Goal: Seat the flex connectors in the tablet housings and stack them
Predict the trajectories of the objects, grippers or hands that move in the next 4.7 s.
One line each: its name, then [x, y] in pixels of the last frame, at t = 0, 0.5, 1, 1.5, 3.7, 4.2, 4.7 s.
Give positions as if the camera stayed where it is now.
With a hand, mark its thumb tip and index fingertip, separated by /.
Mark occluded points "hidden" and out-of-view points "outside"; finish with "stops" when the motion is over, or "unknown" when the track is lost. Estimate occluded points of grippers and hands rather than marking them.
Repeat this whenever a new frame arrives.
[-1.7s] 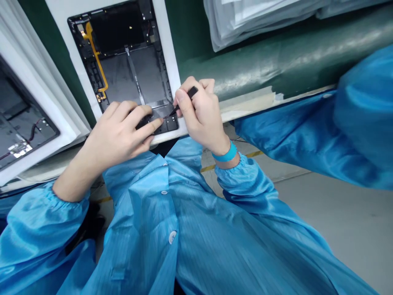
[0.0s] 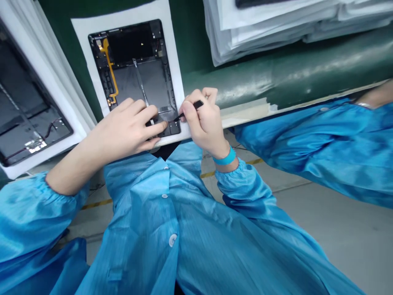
black pry tool: [189, 111] [174, 141] [160, 170] hidden hidden hidden hidden
tablet housing on white sheet: [135, 80] [135, 80] [132, 101] [135, 122] hidden hidden [13, 109]
left hand: [160, 135]/[162, 126] [150, 97]/[153, 89] [97, 38]/[93, 44] [117, 60]/[99, 64] unknown

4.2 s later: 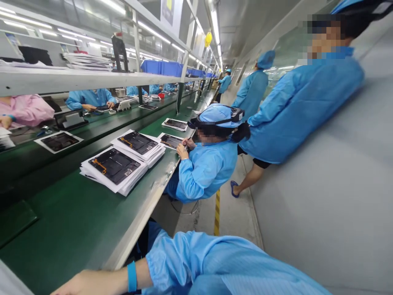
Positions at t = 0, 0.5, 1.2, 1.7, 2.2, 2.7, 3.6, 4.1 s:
black pry tool: hidden hidden [147, 232] [139, 232] [130, 231] [131, 244] [113, 226] [118, 218]
tablet housing on white sheet: [114, 165] [114, 165] [116, 167] [112, 176] [100, 211] [89, 234] [88, 229] [88, 229]

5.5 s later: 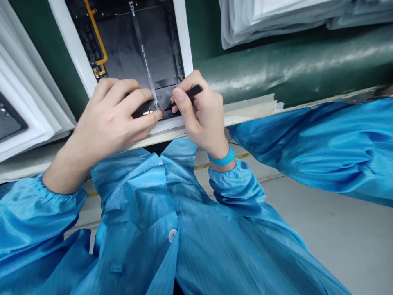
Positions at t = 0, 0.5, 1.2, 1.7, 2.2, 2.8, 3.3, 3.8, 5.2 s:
black pry tool: [185, 97] [186, 97] [185, 95] [183, 93] [187, 87] [205, 78] [203, 79] [221, 88] [5, 210]
left hand: [155, 122]/[158, 116] [156, 124]/[156, 116] [154, 123]/[156, 114] [153, 123]/[161, 116] [154, 121]/[166, 113] [155, 119]/[172, 105] [164, 117]/[169, 104] [159, 119]/[167, 100] unknown
right hand: [173, 91]/[172, 107] [172, 92]/[169, 107] [174, 86]/[167, 103] [168, 88]/[162, 101] [179, 75]/[172, 92] [198, 64]/[187, 84] [203, 61]/[184, 82] [229, 60]/[204, 94] outside

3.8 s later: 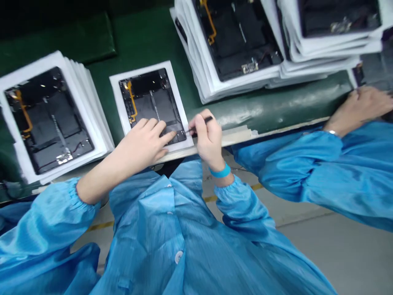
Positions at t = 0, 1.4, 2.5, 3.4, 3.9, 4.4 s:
black pry tool: [200, 125] [76, 190] [173, 196] [234, 122] [273, 101] [179, 167]
tablet housing on white sheet: [152, 109] [25, 132] [72, 134] stops
tablet housing on white sheet: [236, 33] [236, 33] [236, 33] [231, 26] [233, 45] [160, 118]
left hand: [166, 144]/[171, 132] outside outside outside [171, 10]/[172, 32] [138, 74]/[130, 72]
right hand: [197, 113]/[192, 128] [47, 192]/[47, 183] [168, 182]/[151, 182] [248, 103]/[218, 106] [290, 77]/[254, 84] [184, 154]/[161, 150]

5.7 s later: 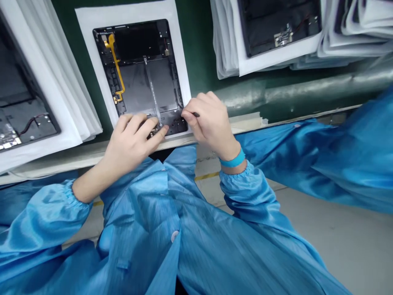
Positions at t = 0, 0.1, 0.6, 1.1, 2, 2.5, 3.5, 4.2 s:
black pry tool: [193, 115] [194, 116] [190, 119] [187, 120] [188, 120] [186, 121] [187, 108] [199, 106]
right hand: [181, 113]/[180, 120] [186, 112]/[183, 121] [181, 114]/[177, 125] [179, 115]/[174, 125] [179, 116]/[175, 126] [178, 117]/[175, 126] [183, 97]/[178, 111] [194, 96]/[185, 110]

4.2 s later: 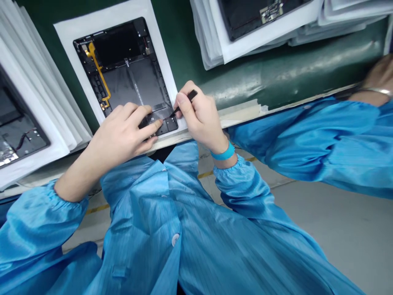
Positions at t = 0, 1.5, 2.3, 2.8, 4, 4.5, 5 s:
black pry tool: [184, 102] [122, 192] [72, 122] [66, 113] hidden [96, 100] [207, 150]
tablet housing on white sheet: [126, 78] [41, 112] outside outside outside outside outside
right hand: [175, 93]/[172, 108] [100, 195]/[91, 180] [44, 125]/[81, 127] [38, 122]/[76, 119] [1, 97]/outside [43, 85]/[108, 108] [216, 129]/[198, 147]

